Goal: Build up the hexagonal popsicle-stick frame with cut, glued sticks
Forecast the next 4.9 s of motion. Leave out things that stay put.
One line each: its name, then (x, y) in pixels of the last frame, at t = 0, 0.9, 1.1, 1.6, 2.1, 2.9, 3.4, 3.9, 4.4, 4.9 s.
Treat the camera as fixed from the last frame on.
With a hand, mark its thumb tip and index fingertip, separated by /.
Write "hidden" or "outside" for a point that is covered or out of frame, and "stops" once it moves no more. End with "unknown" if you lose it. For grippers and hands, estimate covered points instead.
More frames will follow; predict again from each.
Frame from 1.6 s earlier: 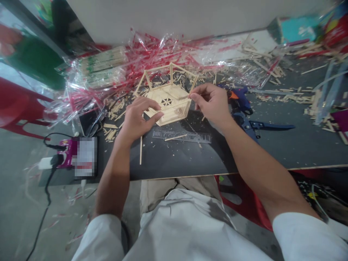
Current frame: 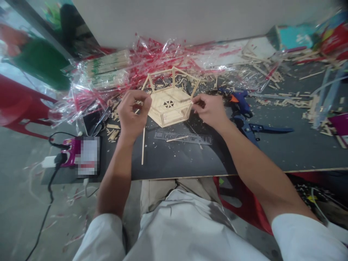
left hand: (150, 99)/(149, 101) (139, 100)/(142, 106) (151, 100)/(146, 106) (143, 99)/(151, 98) (143, 97)/(143, 101) (160, 126)/(154, 125) (147, 108)/(147, 110) (148, 109)/(146, 106) (158, 116)/(159, 115) (167, 120)/(167, 119)
right hand: (191, 106)/(191, 106) (193, 106)/(191, 106) (192, 104)/(190, 104) (198, 100)/(194, 99) (196, 100)/(196, 92) (195, 99)/(194, 98) (186, 110)/(196, 111) (182, 111)/(193, 113) (185, 109)/(194, 114) (187, 107)/(193, 114)

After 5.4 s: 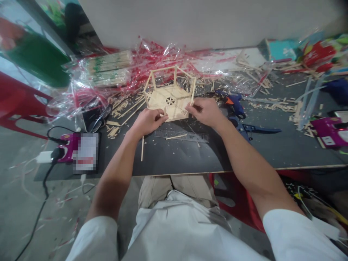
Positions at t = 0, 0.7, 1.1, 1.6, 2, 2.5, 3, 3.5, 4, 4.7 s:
clear plastic ruler: (181, 136) (181, 136) (178, 133) (177, 138) (182, 124) (188, 110) stops
left hand: (166, 118)/(165, 120) (166, 123)/(163, 120) (168, 115)/(165, 115) (163, 114)/(161, 116) (156, 103)/(161, 116) (165, 115)/(161, 114) (164, 115)/(161, 114) (164, 112)/(160, 116) stops
right hand: (185, 108)/(194, 114) (191, 129)/(199, 128) (200, 140)/(201, 135) (199, 138)/(203, 134) (204, 121)/(209, 118) (209, 114)/(216, 110) (212, 107)/(219, 105) (210, 106)/(217, 105) (209, 109)/(218, 109) (209, 109)/(220, 108)

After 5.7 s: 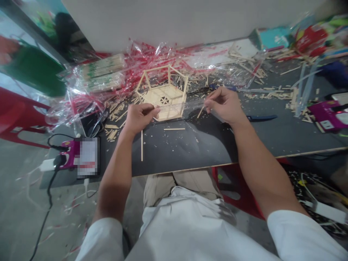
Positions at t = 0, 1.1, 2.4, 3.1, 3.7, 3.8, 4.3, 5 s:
clear plastic ruler: (184, 106) (186, 105) (187, 99) (186, 99) (187, 99) (187, 99) (187, 98) (189, 96)
left hand: (159, 111)/(156, 117) (160, 110)/(156, 116) (158, 101)/(156, 109) (157, 101)/(156, 110) (158, 104)/(155, 111) stops
right hand: (204, 103)/(212, 102) (206, 104)/(214, 101) (210, 93)/(212, 95) (200, 97)/(200, 106) (202, 96)/(200, 105) (202, 96)/(200, 105) (203, 95)/(201, 106) (202, 93)/(201, 102)

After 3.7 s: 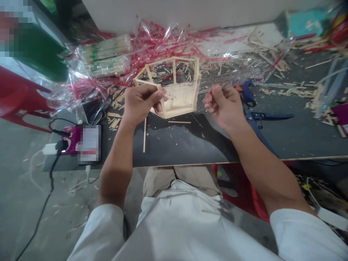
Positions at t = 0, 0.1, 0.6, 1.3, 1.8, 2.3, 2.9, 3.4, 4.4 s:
left hand: (165, 92)/(161, 99) (165, 92)/(162, 100) (166, 91)/(163, 100) (166, 92)/(162, 101) (159, 89)/(158, 97) (159, 89)/(158, 100) (161, 88)/(161, 98) (156, 88)/(157, 96) (155, 89)/(157, 96)

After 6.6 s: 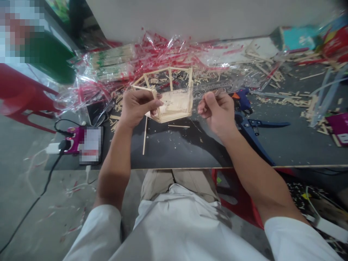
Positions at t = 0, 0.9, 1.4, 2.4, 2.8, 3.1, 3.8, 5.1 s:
hexagonal wooden stick frame: (167, 95) (168, 94) (169, 93) (174, 91) stops
clear plastic ruler: (194, 96) (194, 93) (195, 91) (206, 103) (213, 139) (217, 139) (211, 138) (190, 128)
thin wooden stick: hidden hidden hidden hidden (210, 107) (210, 107) (210, 107) (188, 120)
left hand: (161, 103)/(156, 105) (161, 102)/(155, 104) (162, 102)/(156, 103) (164, 105)/(161, 106) (148, 131)/(146, 133) (135, 146)/(137, 146) (184, 142)/(183, 135) (178, 122)/(179, 124)
right hand: (209, 91)/(205, 102) (209, 90)/(207, 102) (212, 91)/(207, 101) (220, 97)/(220, 102) (225, 140)/(223, 143) (228, 143)/(227, 145) (223, 140)/(218, 144) (191, 120)/(195, 120)

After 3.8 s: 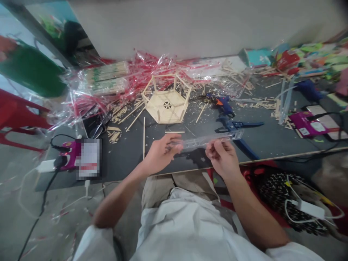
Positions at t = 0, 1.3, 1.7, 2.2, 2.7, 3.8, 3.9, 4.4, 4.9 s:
clear plastic ruler: (206, 141) (186, 134) (188, 138) (186, 135) (179, 129) (179, 133) stops
thin wooden stick: (201, 113) (185, 127) (182, 120) (179, 119) (175, 119) (169, 124) stops
left hand: (183, 146)/(181, 140) (176, 129)/(176, 131) (177, 128)/(177, 130) (174, 127)/(174, 126) (166, 119)/(167, 124) stops
right hand: (216, 142)/(212, 146) (187, 127)/(190, 126) (181, 122)/(182, 120) (194, 110)/(197, 112) (186, 121)/(192, 121) (179, 132)/(179, 133) stops

